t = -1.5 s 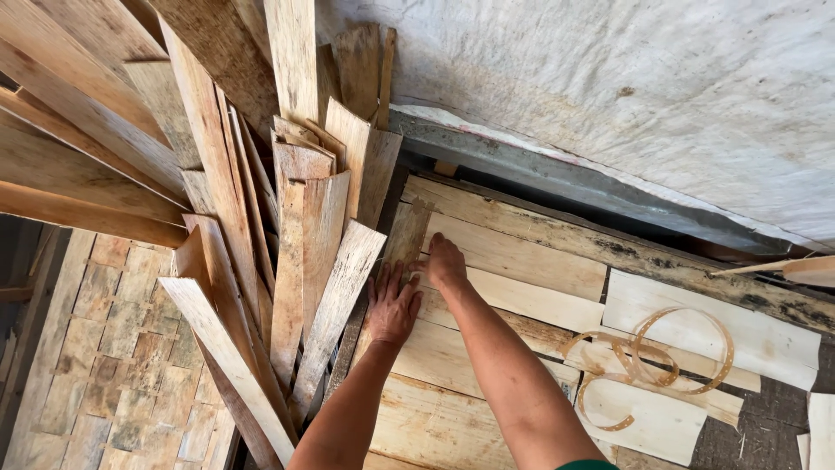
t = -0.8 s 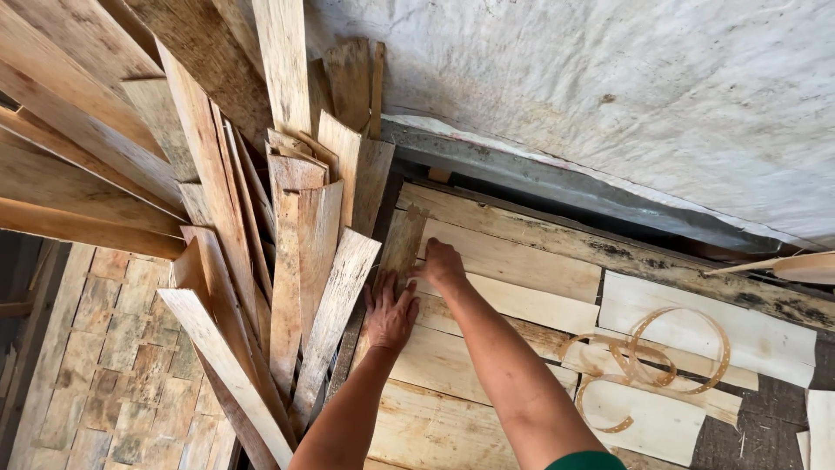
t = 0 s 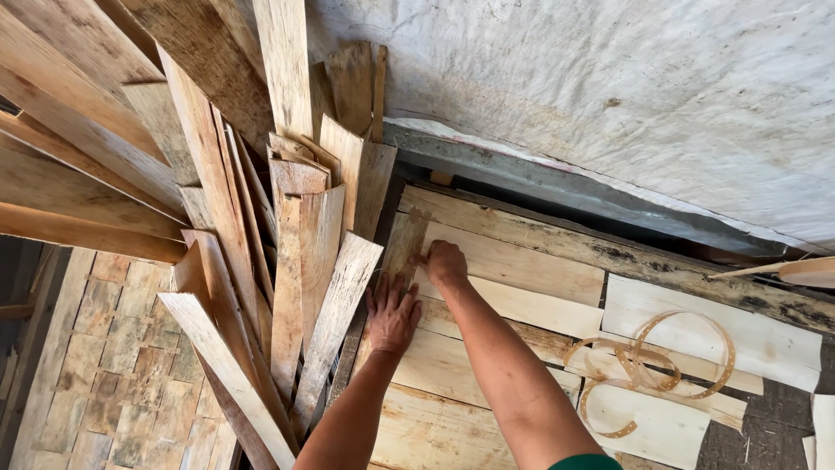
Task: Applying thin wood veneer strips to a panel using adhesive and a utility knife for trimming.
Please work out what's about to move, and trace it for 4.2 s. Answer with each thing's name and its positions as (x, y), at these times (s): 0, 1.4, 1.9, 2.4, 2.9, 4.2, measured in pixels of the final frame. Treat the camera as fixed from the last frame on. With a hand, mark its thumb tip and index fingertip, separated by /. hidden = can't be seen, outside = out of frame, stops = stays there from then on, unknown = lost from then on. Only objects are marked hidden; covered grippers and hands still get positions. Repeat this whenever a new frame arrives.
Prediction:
red utility knife: hidden (552, 420) (552, 420) (552, 420) (546, 391) (556, 308)
plastic cup with brown sponge: hidden (535, 394) (535, 394) (527, 400) (534, 411) (534, 411)
left hand: (419, 303)/(414, 285) (418, 307)/(412, 289) (423, 328)/(418, 304) (440, 397)/(443, 373) (461, 383)/(465, 365) (510, 324)/(509, 295)
right hand: (406, 260)/(431, 265) (476, 314)/(493, 288) (491, 341)/(497, 319) (555, 427)/(563, 411) (559, 439)/(584, 425) (589, 333)/(602, 313)

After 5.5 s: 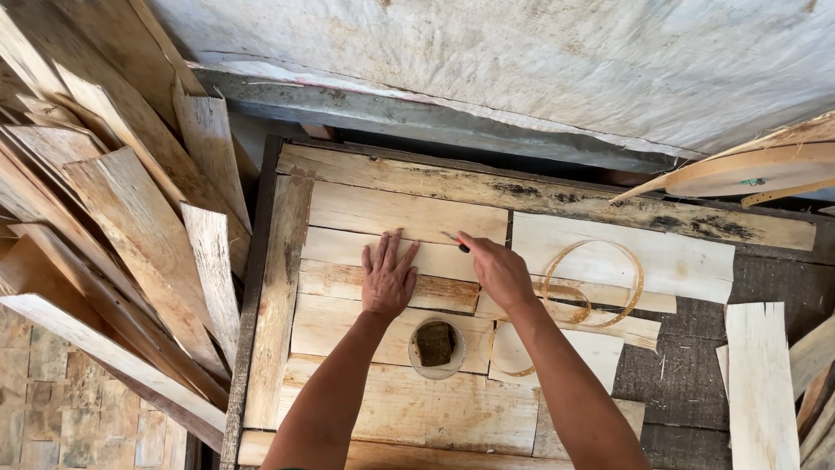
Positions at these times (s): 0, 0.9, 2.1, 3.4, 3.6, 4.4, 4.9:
right hand: (475, 251)/(461, 233) (477, 262)/(450, 243) (479, 263)/(448, 242) (486, 261)/(454, 242) (488, 263)/(456, 242) (494, 264)/(463, 243) (506, 266)/(474, 243)

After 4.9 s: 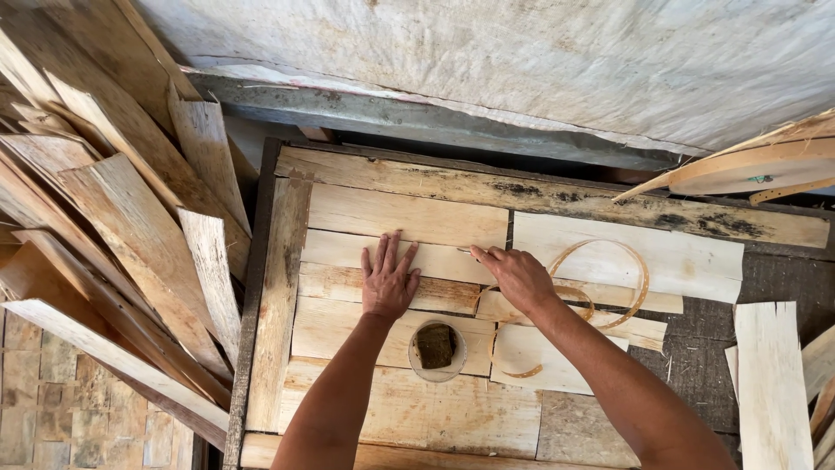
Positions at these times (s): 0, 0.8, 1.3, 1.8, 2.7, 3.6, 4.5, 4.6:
red utility knife: (476, 255) (504, 257) (523, 263) (488, 260) (457, 254) (458, 254) (473, 255) (474, 254)
right hand: (508, 267)/(476, 244) (538, 274)/(505, 248) (556, 279)/(524, 251) (510, 266)/(486, 247) (481, 263)/(457, 240) (481, 264)/(456, 241) (501, 264)/(473, 242) (509, 265)/(478, 244)

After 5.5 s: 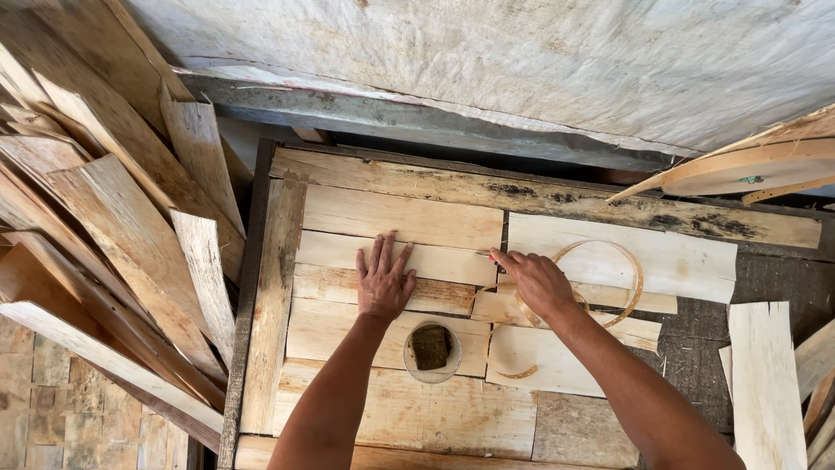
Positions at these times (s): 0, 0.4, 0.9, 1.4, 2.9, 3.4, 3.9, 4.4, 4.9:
red utility knife: (497, 258) (501, 258) (509, 260) (512, 261) (536, 257) (536, 257) (536, 257) (536, 257) (521, 251)
right hand: (530, 272)/(497, 247) (532, 274)/(502, 249) (536, 274)/(510, 247) (540, 277)/(512, 248) (479, 256)/(486, 254) (481, 252)/(486, 251) (480, 252)/(485, 253) (470, 275)/(474, 264) (517, 262)/(526, 245)

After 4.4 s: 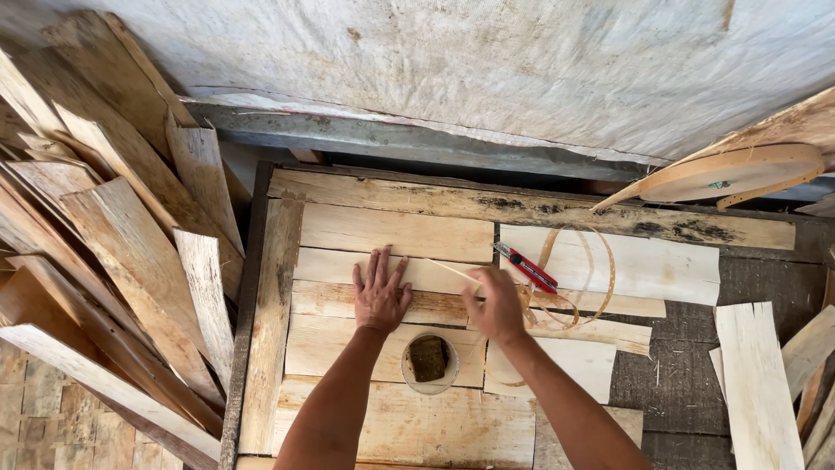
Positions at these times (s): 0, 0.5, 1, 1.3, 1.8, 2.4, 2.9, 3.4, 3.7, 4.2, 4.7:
red utility knife: (527, 268) (513, 261) (455, 264) (467, 268) (467, 268) (472, 267) (458, 264) (456, 242) (468, 187) (436, 243) (434, 265)
right hand: (464, 285)/(469, 275) (510, 272)/(518, 255) (459, 268)/(449, 256) (463, 266)/(442, 256) (459, 267)/(440, 256) (465, 270)/(446, 257) (460, 273)/(469, 262) (460, 250)/(468, 238) (465, 200)/(474, 183) (432, 254)/(439, 234) (428, 272)/(439, 253)

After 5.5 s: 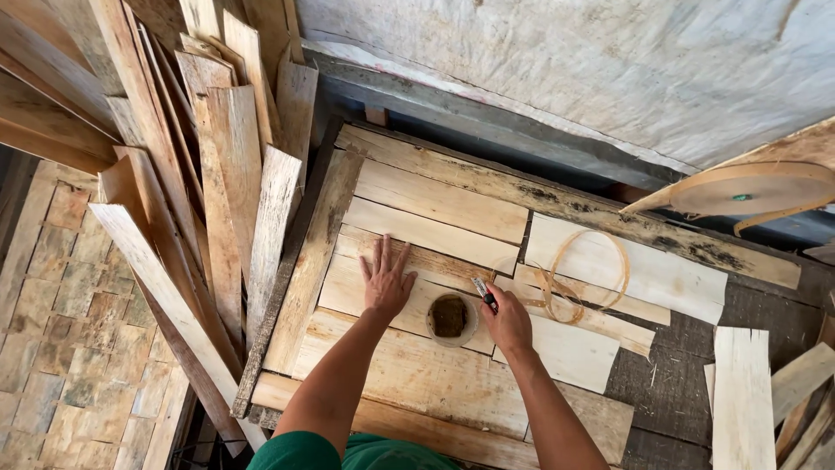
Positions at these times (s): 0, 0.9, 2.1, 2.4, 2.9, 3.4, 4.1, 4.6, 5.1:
red utility knife: (487, 296) (485, 296) (483, 299) (492, 305) (523, 344) (555, 357) (572, 334) (581, 368) (581, 368)
left hand: (415, 272)/(408, 242) (413, 270)/(400, 237) (413, 274)/(366, 236) (401, 270)/(369, 236) (426, 288)/(418, 274) (442, 304)/(436, 293) (445, 307)/(438, 295) (463, 306)/(458, 293) (536, 318)/(529, 313)
right hand: (482, 304)/(488, 284) (485, 306)/(489, 283) (483, 307)/(488, 284) (489, 311)/(497, 289) (512, 344)/(524, 333) (545, 344)/(555, 336) (561, 320)/(579, 312) (532, 291)/(539, 284) (540, 304)/(534, 305)

